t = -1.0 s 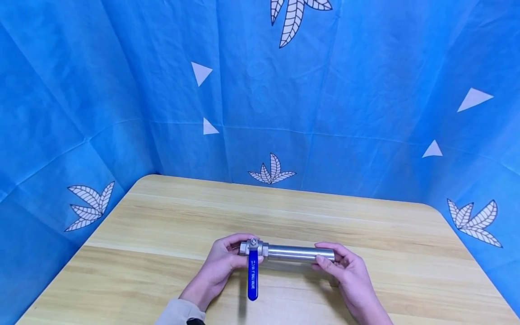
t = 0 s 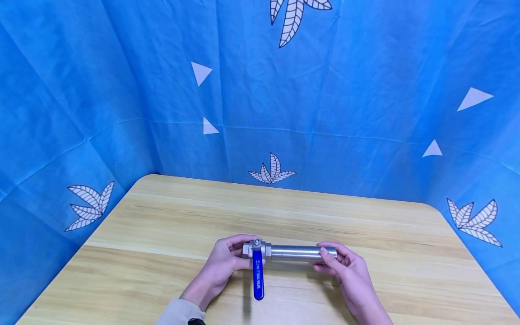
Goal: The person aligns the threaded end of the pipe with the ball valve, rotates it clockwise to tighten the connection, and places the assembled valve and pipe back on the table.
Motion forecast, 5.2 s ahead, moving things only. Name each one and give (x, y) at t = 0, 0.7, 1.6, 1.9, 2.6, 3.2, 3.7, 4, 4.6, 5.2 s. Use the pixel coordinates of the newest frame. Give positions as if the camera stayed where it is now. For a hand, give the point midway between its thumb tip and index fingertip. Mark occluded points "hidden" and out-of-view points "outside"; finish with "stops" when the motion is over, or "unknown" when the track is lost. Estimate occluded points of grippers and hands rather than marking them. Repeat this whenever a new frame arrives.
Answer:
right hand: (316, 250) (312, 263) (312, 257) (309, 261) (311, 259) (312, 255) (309, 258) stops

